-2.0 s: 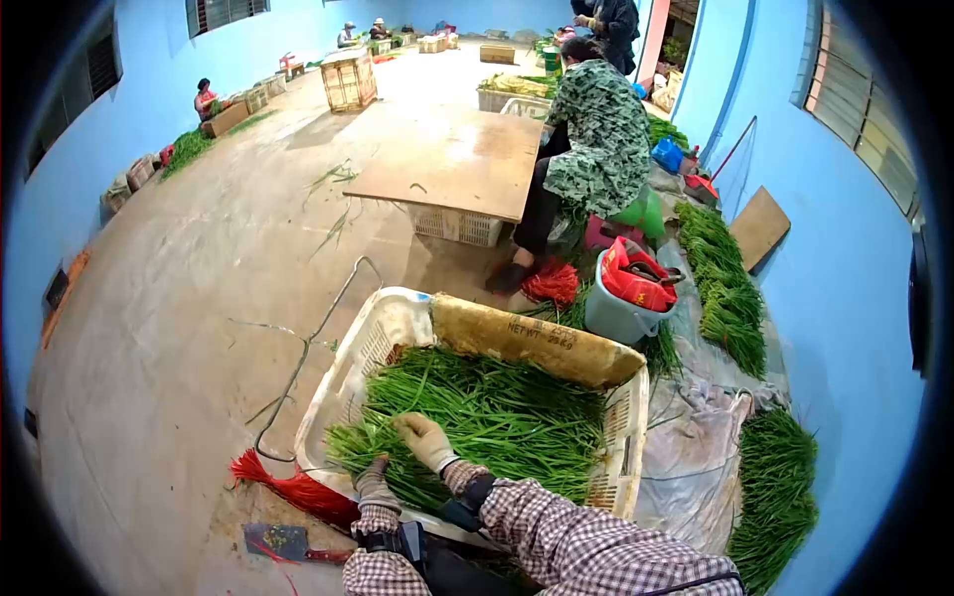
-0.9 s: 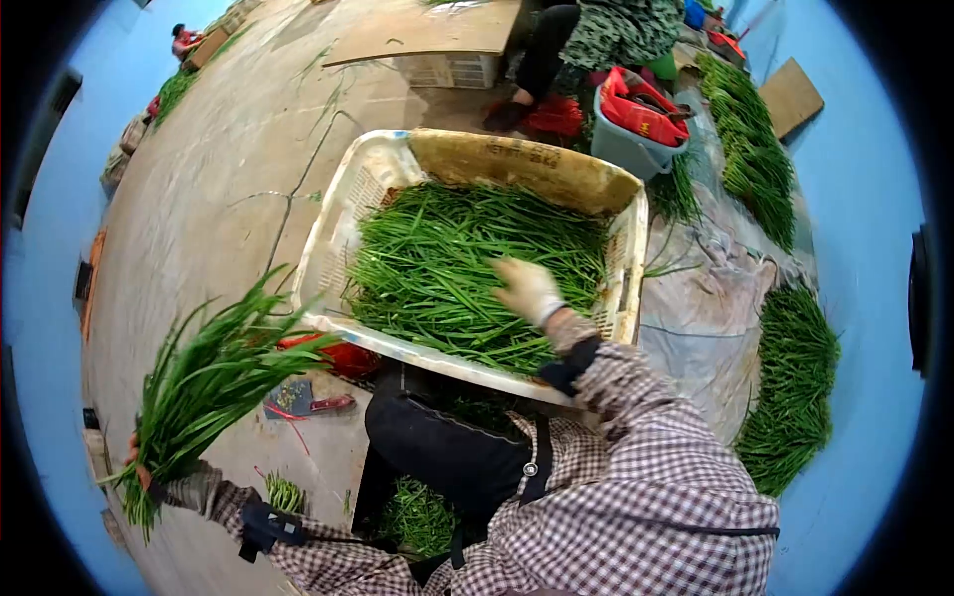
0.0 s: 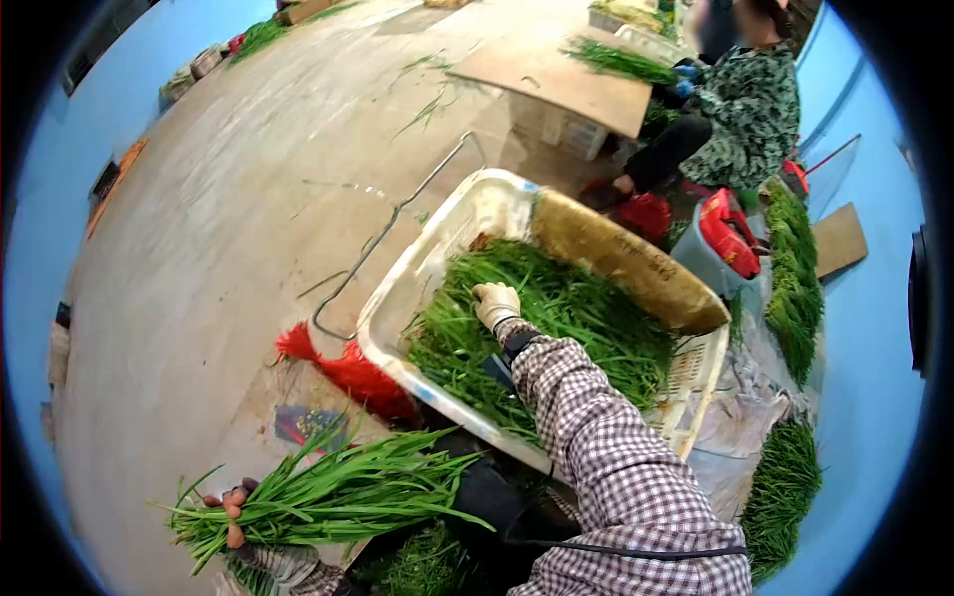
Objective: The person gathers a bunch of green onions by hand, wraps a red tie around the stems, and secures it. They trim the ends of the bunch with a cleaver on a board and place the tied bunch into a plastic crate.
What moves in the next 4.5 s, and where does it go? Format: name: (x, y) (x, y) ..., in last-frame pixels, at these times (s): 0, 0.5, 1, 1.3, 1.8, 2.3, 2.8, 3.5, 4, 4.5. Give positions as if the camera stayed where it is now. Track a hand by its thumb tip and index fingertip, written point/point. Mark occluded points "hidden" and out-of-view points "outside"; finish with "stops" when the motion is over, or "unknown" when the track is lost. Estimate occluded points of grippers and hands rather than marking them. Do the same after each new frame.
bunch of long green onions: (325, 495) (416, 435) (362, 462) (277, 497) (479, 465) (544, 412) (551, 413) (565, 384) (575, 388) (582, 385)
left hand: (235, 522)/(213, 487) (390, 371)/(342, 344) (248, 499)/(233, 463) (187, 565)/(177, 540) (474, 437)/(467, 412) (588, 434)/(601, 425) (593, 443)/(622, 412) (582, 411)/(573, 375) (583, 416)/(574, 375) (592, 413)/(585, 376)
right hand: (478, 297)/(477, 291) (424, 428)/(413, 398) (628, 377)/(630, 354) (614, 420)/(637, 384) (624, 410)/(626, 396) (622, 413)/(623, 407) (620, 445)/(613, 435) (671, 361)/(663, 345) (614, 377)/(609, 372) (619, 363)/(587, 342)

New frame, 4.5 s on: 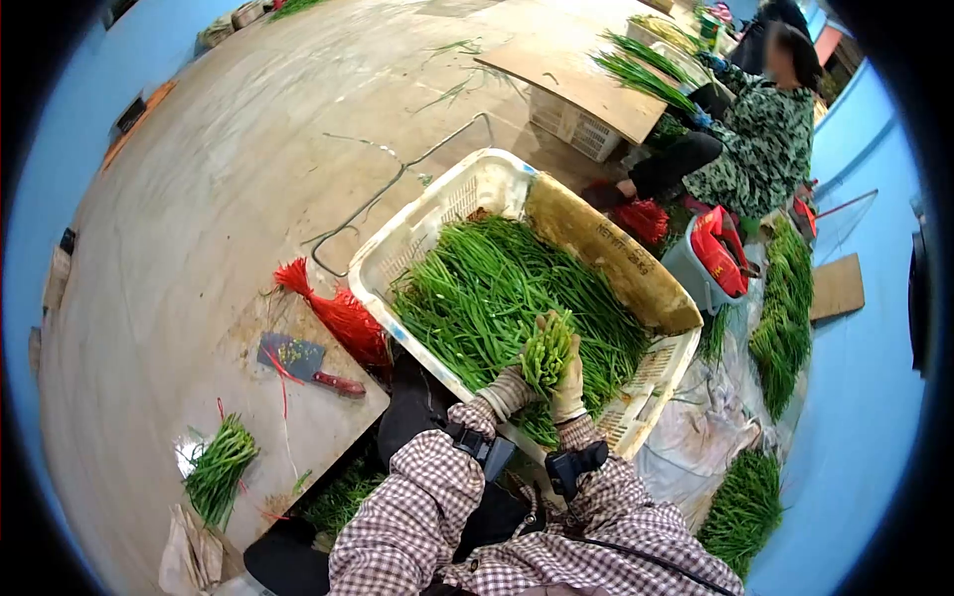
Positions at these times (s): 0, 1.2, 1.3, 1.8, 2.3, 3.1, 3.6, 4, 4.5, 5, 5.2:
bunch of long green onions: (546, 352) (76, 444) (83, 449) (169, 384) (275, 398) (296, 388) (290, 385) (285, 388) (257, 390) (264, 395) (269, 404)
cleaver with reddish handle: (307, 365) (307, 365) (299, 359) (287, 328) (285, 346) stops
right hand: (580, 333)/(554, 311) (340, 382)/(339, 369) (329, 382)/(323, 367) (309, 331)/(308, 314) (340, 389)/(346, 382) (314, 419)/(327, 402) (324, 403)/(343, 384) (307, 415)/(310, 408) (306, 458)/(295, 429) (284, 452)/(270, 425) (281, 463)/(271, 440)

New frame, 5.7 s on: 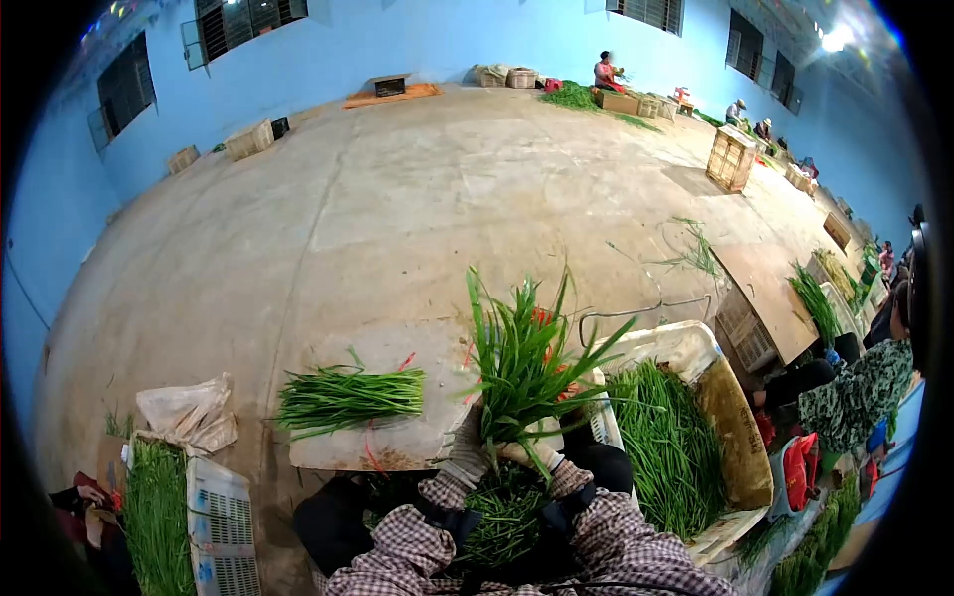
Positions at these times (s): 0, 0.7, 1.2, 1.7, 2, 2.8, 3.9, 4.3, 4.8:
bunch of long green onions: (519, 380) (481, 411) (490, 416) (454, 413) (470, 423) (449, 426) (442, 406) (448, 408) (477, 410)
left hand: (479, 405)/(503, 395) (452, 439)/(473, 429) (455, 452)/(475, 441) (439, 444)/(453, 431) (441, 453)/(463, 443) (468, 466)/(477, 444) (463, 443)/(448, 419) (451, 447)/(449, 426) (483, 454)/(480, 430)
right hand: (488, 443)/(484, 428) (563, 471)/(572, 459) (478, 491)/(473, 479) (694, 426)/(682, 398) (553, 404)/(531, 403) (652, 345)/(620, 354) (484, 565)/(476, 548) (526, 446)/(524, 436) (523, 413)/(513, 409)

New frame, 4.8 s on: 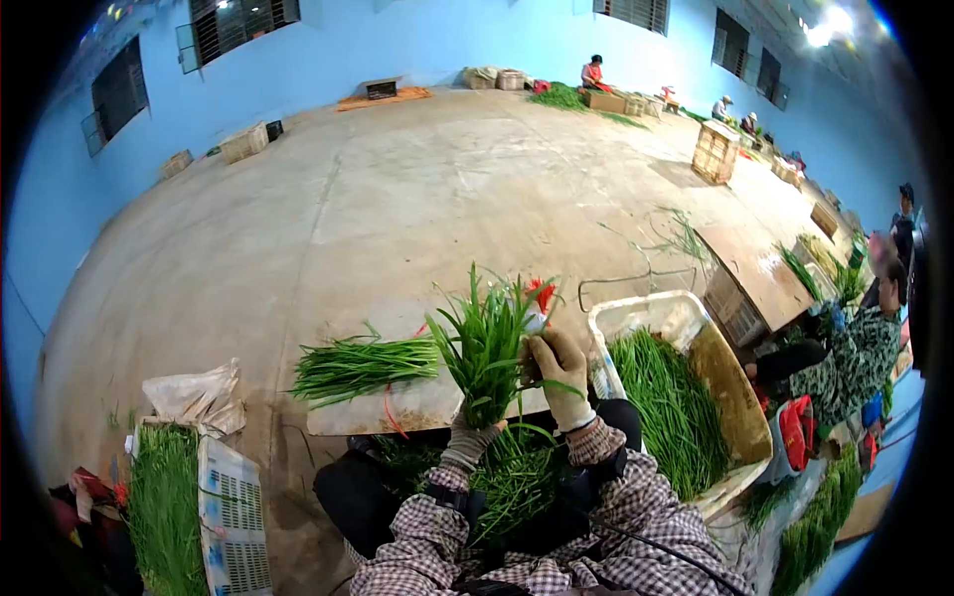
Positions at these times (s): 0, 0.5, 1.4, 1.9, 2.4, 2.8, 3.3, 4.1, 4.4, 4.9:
bunch of long green onions: (486, 365) (470, 367) (492, 368) (473, 383) (494, 365) (516, 379) (528, 394) (526, 402) (522, 394) (517, 392)
left hand: (495, 404)/(489, 386) (478, 406)/(466, 385) (501, 410)/(497, 388) (472, 411)/(466, 401) (491, 412)/(483, 395) (511, 428)/(492, 399) (507, 430)/(487, 402) (506, 438)/(487, 407) (502, 428)/(484, 403) (499, 431)/(481, 405)
right hand: (536, 338)/(526, 337) (538, 483)/(531, 475) (514, 372)/(515, 364) (605, 321)/(598, 312) (499, 401)/(490, 392) (501, 362)/(514, 336) (599, 329)/(586, 329) (552, 273)/(547, 262) (690, 316)/(690, 262) (623, 288)/(621, 265)

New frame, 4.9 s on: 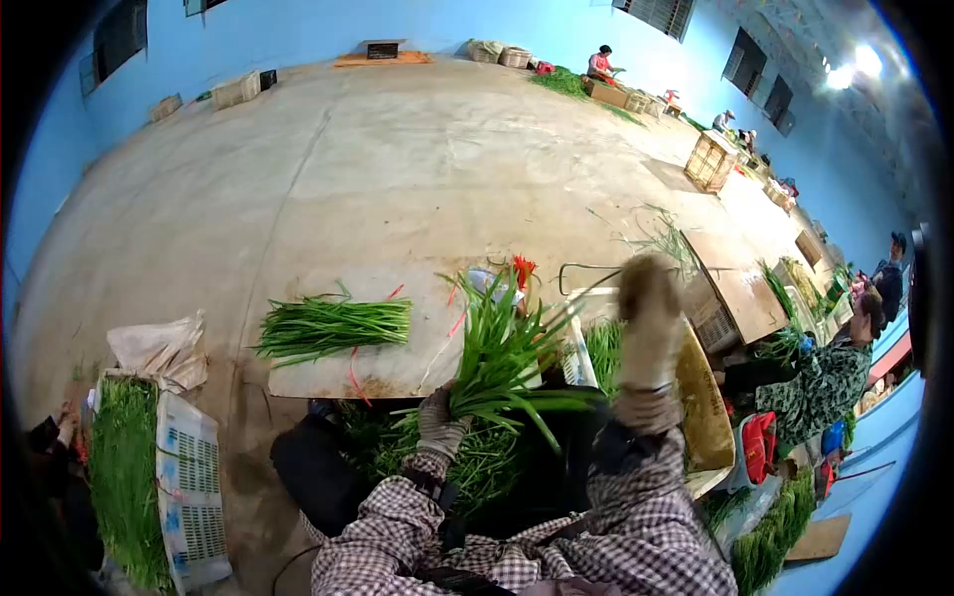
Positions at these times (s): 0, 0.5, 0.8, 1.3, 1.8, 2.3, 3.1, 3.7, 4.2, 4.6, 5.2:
bunch of long green onions: (495, 370) (361, 310) (314, 282) (467, 292) (463, 306) (447, 288) (326, 332) (295, 329) (308, 333) (321, 334) (326, 342)
left hand: (473, 408)/(457, 379) (392, 336)/(374, 315) (364, 326)/(351, 302) (459, 322)/(461, 300) (439, 333)/(460, 322) (464, 306)/(461, 297) (264, 285)/(267, 233) (227, 265)/(238, 220) (269, 283)/(276, 238) (289, 289)/(299, 245) (290, 302)/(298, 259)
right hand: (632, 275)/(632, 252) (646, 401)/(628, 379) (489, 426)/(483, 371) (464, 337)/(471, 281) (473, 333)/(469, 299) (452, 355)/(467, 307) (473, 404)/(479, 380) (481, 430)/(470, 409) (421, 441)/(425, 425) (405, 399)/(407, 379) (433, 428)/(434, 415)

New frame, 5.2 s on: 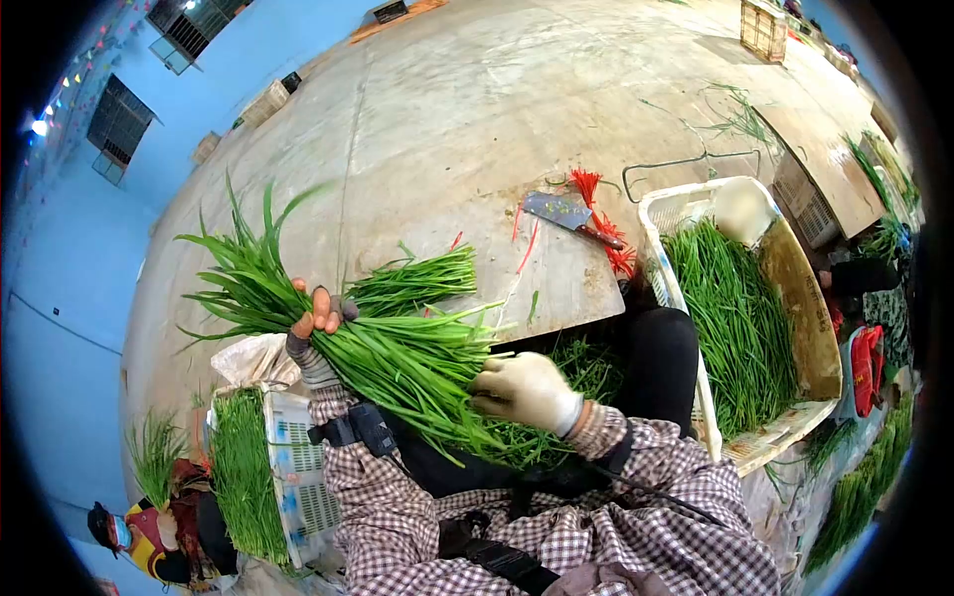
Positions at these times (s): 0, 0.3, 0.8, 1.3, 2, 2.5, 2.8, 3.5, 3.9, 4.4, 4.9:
bunch of long green onions: (350, 340) (349, 341) (338, 371) (341, 348) (337, 353) (336, 342) (343, 339) (364, 327) (363, 250) (370, 261) (376, 263)
left hand: (305, 315)/(301, 274) (294, 319)/(287, 271) (290, 385)/(268, 340) (276, 342)/(258, 300) (251, 335)/(238, 299) (251, 320)/(240, 283) (272, 317)/(260, 284) (290, 264)/(292, 230) (314, 212)/(332, 204) (304, 227)/(318, 228) (306, 229)/(318, 231)
right hand: (483, 396)/(484, 382) (495, 344)/(480, 328) (470, 340)/(465, 330) (475, 424)/(460, 402) (472, 389)/(455, 366) (500, 390)/(495, 358) (507, 369)/(506, 374) (499, 385)/(500, 379) (556, 332)/(562, 313) (517, 296)/(521, 295) (480, 321)/(484, 310)

